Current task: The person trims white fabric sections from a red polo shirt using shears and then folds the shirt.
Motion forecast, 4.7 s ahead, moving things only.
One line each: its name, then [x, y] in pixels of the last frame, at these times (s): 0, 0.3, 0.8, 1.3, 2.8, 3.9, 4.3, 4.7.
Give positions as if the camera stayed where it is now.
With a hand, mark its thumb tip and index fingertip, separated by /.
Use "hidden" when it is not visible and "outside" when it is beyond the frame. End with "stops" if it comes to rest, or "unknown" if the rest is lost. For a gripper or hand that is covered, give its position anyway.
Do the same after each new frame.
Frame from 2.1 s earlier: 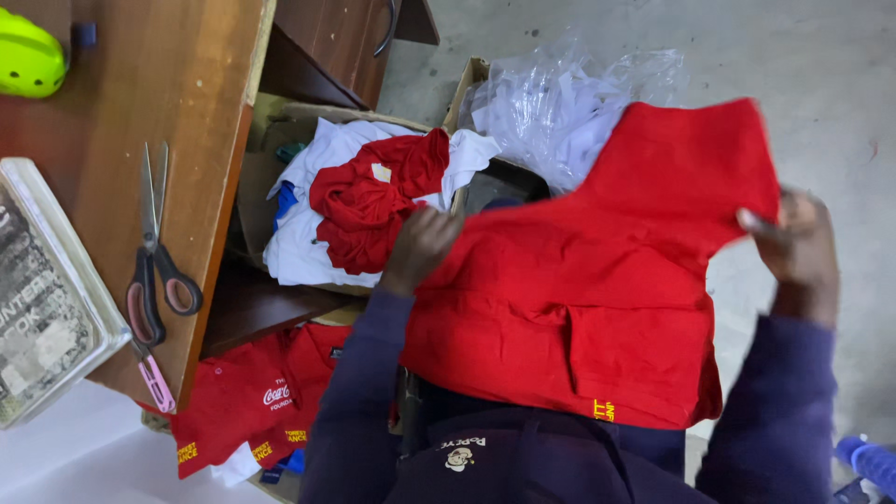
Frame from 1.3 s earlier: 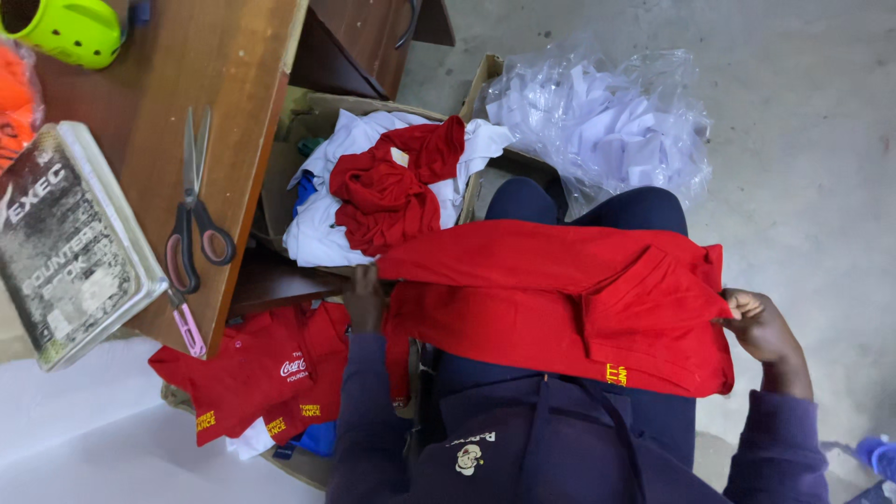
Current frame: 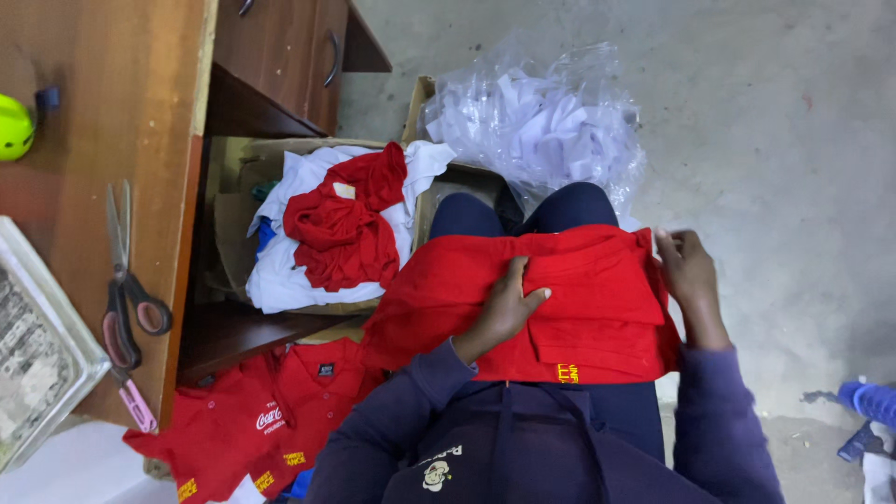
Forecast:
left hand: [548, 290]/[530, 258] [546, 286]/[532, 254] [486, 284]/[486, 257] [418, 407]/[413, 360] [416, 300]/[414, 273] [476, 377]/[473, 361] [489, 380]/[475, 359] [493, 382]/[479, 355]
right hand: [651, 231]/[662, 241] [658, 219]/[661, 216] [562, 286]/[572, 245] [523, 298]/[525, 255] [469, 345]/[493, 301] [487, 383]/[495, 387] [482, 410]/[492, 372] [501, 366]/[498, 367]

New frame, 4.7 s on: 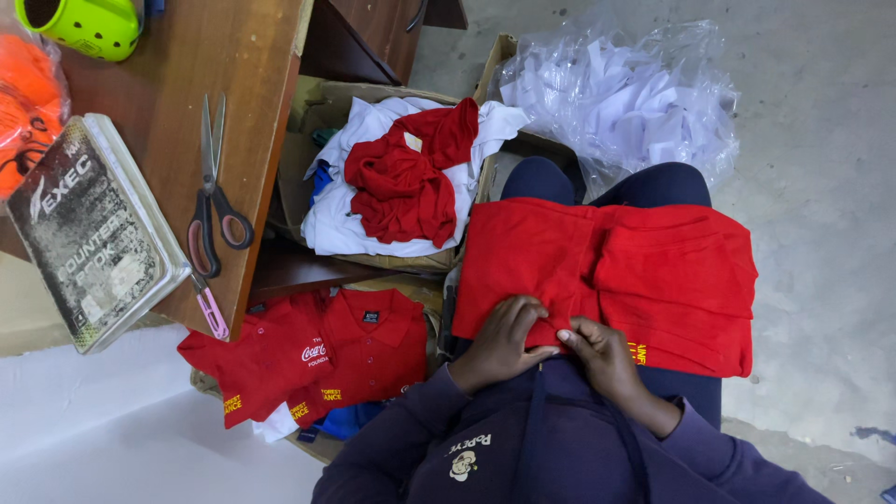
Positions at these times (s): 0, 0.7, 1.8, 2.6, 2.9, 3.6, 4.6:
red polo shirt with yellow lettering: [599, 284] [600, 285] [612, 284] [611, 277] [609, 284] [645, 279] [681, 270]
left hand: [558, 348]/[547, 318] [532, 332]/[537, 312] [531, 239]/[543, 225] [535, 208]/[533, 191] [463, 244]/[464, 239] [582, 248]/[564, 208] [726, 380]/[771, 303]
right hand: [560, 336]/[556, 337] [546, 352]/[559, 331] [557, 330]/[578, 313] [568, 330]/[584, 314] [544, 307]/[559, 265] [562, 311]/[561, 259] [785, 325]/[764, 313]

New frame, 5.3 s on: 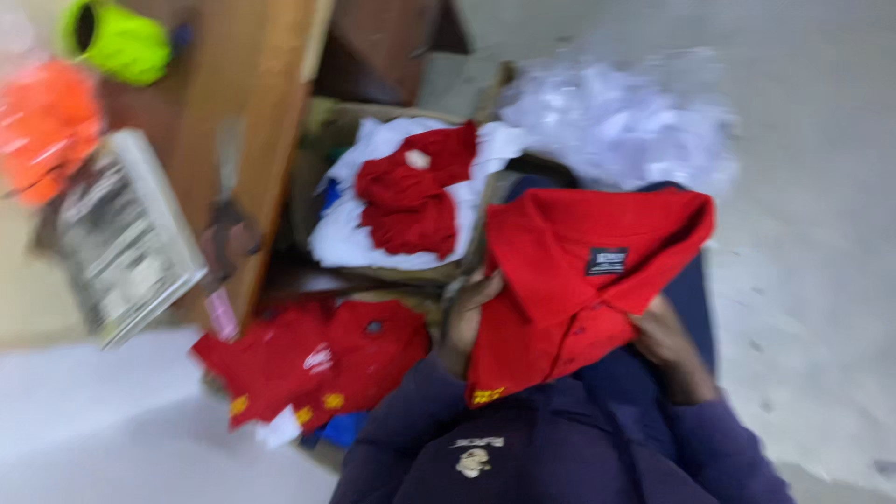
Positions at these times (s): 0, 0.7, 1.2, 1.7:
red polo shirt with yellow lettering: [574, 287] [345, 354] [196, 366] [235, 355]
left hand: [504, 274]/[510, 245] [300, 347]/[288, 335] [188, 382]/[175, 370] [429, 229]/[428, 241]
right hand: [619, 308]/[613, 278] [513, 326]/[498, 315] [529, 308]/[518, 305] [523, 304]/[514, 305]

